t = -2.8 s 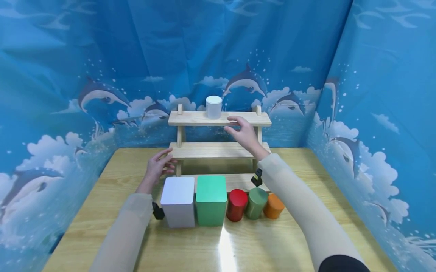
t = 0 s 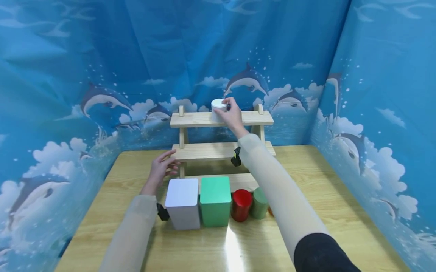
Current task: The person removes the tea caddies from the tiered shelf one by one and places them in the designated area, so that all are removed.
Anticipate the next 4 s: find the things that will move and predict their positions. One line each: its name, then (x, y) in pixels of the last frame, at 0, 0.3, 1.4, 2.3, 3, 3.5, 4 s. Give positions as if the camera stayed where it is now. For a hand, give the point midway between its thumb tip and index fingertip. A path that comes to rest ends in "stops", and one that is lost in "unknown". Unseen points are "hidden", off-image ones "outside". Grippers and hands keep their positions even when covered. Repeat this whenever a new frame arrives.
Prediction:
white cylindrical tea caddy: (219, 110) (221, 112) (227, 117) (235, 126) (241, 137) (245, 148) (255, 154)
right hand: (218, 105) (220, 106) (227, 110) (237, 120) (244, 132) (249, 143) (259, 151)

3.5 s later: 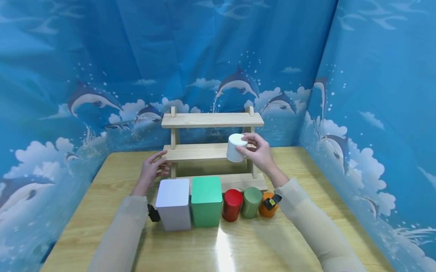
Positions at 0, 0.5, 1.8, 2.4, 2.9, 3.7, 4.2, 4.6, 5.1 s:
white cylindrical tea caddy: (236, 148) (246, 153) (273, 165) (284, 174) (290, 182) (289, 195) (288, 199) stops
right hand: (240, 143) (250, 151) (278, 165) (290, 173) (296, 181) (293, 194) (291, 199) stops

